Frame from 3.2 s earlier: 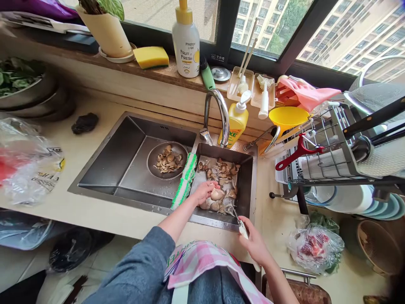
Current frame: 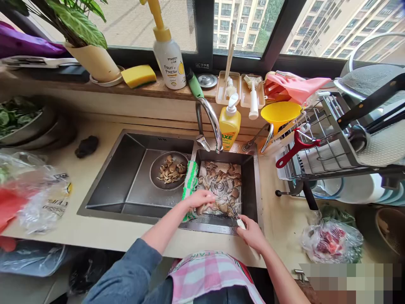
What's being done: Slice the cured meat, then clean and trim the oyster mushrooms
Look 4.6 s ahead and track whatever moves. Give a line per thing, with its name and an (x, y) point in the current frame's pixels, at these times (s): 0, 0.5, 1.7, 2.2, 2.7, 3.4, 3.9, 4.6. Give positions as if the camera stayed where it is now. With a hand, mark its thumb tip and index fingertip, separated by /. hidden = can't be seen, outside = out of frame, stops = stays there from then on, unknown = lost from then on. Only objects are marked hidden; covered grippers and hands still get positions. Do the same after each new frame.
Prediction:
white-handled kitchen scissors: (241, 225) (247, 230) (244, 225) (249, 231) (240, 221) (251, 237) (251, 237) (238, 234)
large oyster mushroom: hidden hidden hidden hidden hidden hidden (226, 199) (218, 191)
left hand: (216, 198)/(212, 202) (208, 175)/(205, 175) (230, 202)/(227, 206) (220, 183)/(221, 183) (232, 204)/(228, 207) (230, 193)/(230, 194) (234, 193)/(231, 194) (228, 199)/(226, 194)
right hand: (241, 229)/(234, 222) (243, 232)/(239, 221) (242, 227)/(236, 221) (245, 232)/(240, 221) (238, 225)/(233, 216) (246, 238)/(241, 228) (244, 238)/(240, 226) (232, 237)/(227, 226)

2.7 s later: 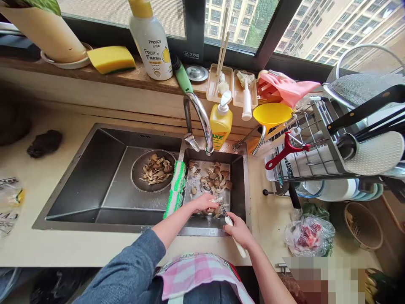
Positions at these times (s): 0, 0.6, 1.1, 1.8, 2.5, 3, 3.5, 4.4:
white-handled kitchen scissors: (229, 223) (240, 238) (239, 239) (227, 237) (223, 238) (234, 225) (233, 219) (237, 217)
large oyster mushroom: hidden hidden (215, 200) (207, 194) (205, 201) (213, 204) (215, 207) (198, 201)
left hand: (222, 206)/(217, 209) (219, 193)/(219, 194) (224, 193)/(221, 195) (218, 202)/(216, 197) (217, 206)/(213, 202) (221, 215)/(220, 205) (219, 218)/(219, 214) (201, 204)/(201, 198)
right hand: (227, 228)/(222, 218) (235, 240)/(230, 229) (233, 241)/(229, 228) (221, 242)/(216, 230) (216, 239)/(215, 228) (224, 223)/(227, 211) (224, 216)/(227, 209) (230, 216)/(233, 210)

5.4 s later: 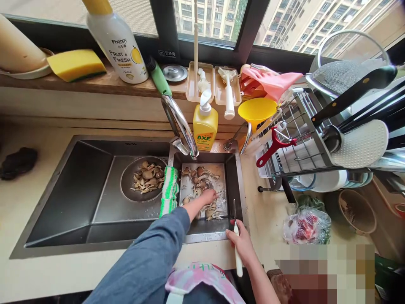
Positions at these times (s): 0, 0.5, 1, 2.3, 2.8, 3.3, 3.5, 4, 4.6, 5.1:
white-handled kitchen scissors: (237, 233) (228, 234) (236, 241) (227, 241) (230, 255) (225, 238) (224, 232) (231, 243) stops
handful of oyster mushrooms: hidden hidden hidden hidden hidden hidden hidden hidden (205, 197) (207, 224)
left hand: (222, 193)/(216, 195) (216, 211)/(213, 214) (211, 192)/(208, 192) (160, 181)/(158, 180) (198, 184)/(198, 178) (211, 197)/(210, 202) (214, 210)/(213, 215) (206, 184)/(207, 180) (211, 192)/(209, 196) (219, 218)/(217, 221)
right hand: (227, 229)/(228, 224) (219, 233)/(220, 230) (225, 239)/(227, 234) (216, 238)/(218, 235) (222, 261)/(219, 252) unknown

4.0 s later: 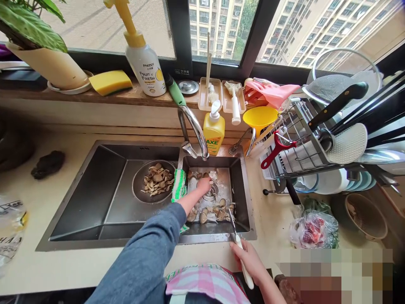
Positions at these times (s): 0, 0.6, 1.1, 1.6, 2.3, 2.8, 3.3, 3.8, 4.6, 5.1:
white-handled kitchen scissors: (239, 242) (238, 240) (237, 240) (240, 247) (238, 247) (236, 244) (239, 248) (233, 247) (229, 245) (236, 250)
handful of oyster mushrooms: hidden (212, 199) (216, 223) (187, 205) hidden hidden hidden hidden hidden hidden
oyster mushroom: hidden hidden hidden hidden hidden hidden hidden (209, 200) (212, 225) (167, 175)
left hand: (213, 187)/(213, 183) (218, 194)/(216, 198) (227, 217)/(224, 221) (194, 193)/(195, 192) unknown
right hand: (231, 243)/(237, 252) (230, 241)/(234, 248) (230, 243)/(234, 247) (233, 249)/(239, 255) (230, 248)/(236, 255) (229, 246)/(235, 253) (230, 249)/(236, 255) (225, 249)/(230, 252) (223, 247)/(228, 255) (228, 248)/(232, 256)

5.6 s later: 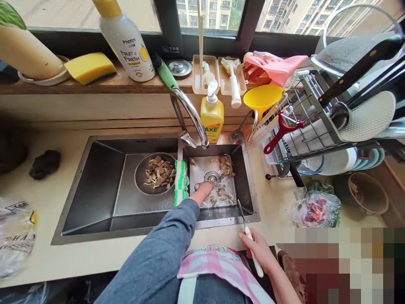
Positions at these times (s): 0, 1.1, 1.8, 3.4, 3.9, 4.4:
white-handled kitchen scissors: (248, 233) (242, 229) (246, 228) (245, 225) (244, 227) (242, 228)
oyster mushroom: hidden (221, 214) (154, 164) hidden hidden hidden
oyster mushroom: hidden hidden hidden hidden (204, 205) (222, 213)
left hand: (215, 191)/(216, 189) (231, 214)/(228, 213) (159, 165)/(151, 159) (216, 193)/(213, 193) (215, 202)/(212, 200) (231, 211)/(228, 211)
right hand: (240, 234)/(243, 241) (239, 233)/(242, 234) (241, 231)/(245, 235) (237, 226)/(244, 232) (238, 230)/(243, 234) (237, 233)/(240, 234)

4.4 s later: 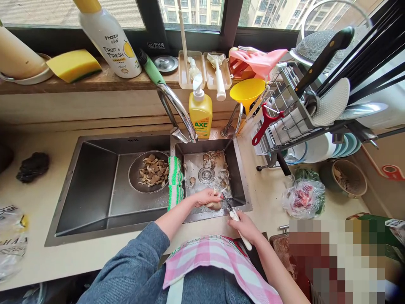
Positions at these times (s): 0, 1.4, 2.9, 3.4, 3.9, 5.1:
left hand: (223, 200)/(220, 201) (200, 180)/(202, 178) (197, 171)/(197, 170) (203, 175)/(201, 174) (208, 174)/(204, 173) (196, 181)/(193, 175)

